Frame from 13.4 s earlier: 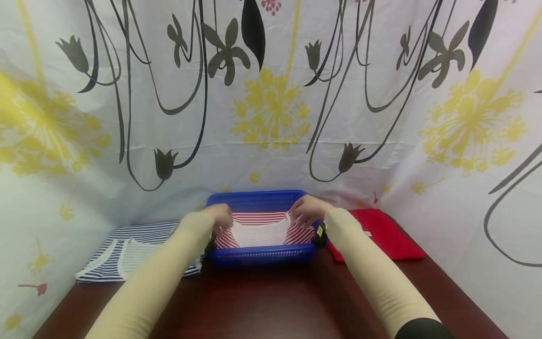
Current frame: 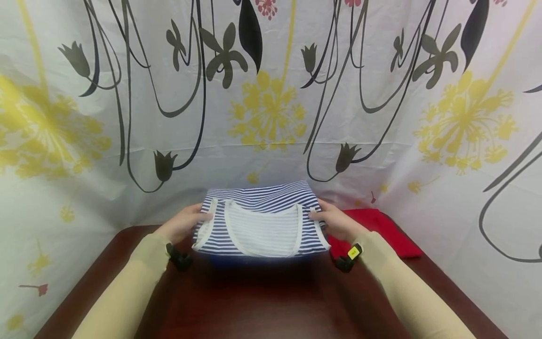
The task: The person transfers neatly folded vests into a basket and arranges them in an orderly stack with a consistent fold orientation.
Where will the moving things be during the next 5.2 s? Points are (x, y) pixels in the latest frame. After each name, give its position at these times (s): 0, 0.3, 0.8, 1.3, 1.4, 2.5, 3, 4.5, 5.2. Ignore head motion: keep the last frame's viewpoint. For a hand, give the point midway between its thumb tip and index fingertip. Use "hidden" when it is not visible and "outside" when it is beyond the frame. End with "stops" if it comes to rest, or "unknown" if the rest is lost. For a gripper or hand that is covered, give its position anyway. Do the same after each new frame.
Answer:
navy and white striped vest: (261, 222) (260, 217) (259, 209) (260, 204) (261, 204) (263, 212) (263, 215) (262, 223) (262, 223)
left hand: (218, 211) (216, 206) (216, 199) (217, 195) (218, 194) (224, 201) (225, 205) (227, 212) (228, 213)
right hand: (312, 206) (310, 202) (308, 195) (309, 190) (309, 190) (309, 198) (307, 201) (304, 207) (303, 207)

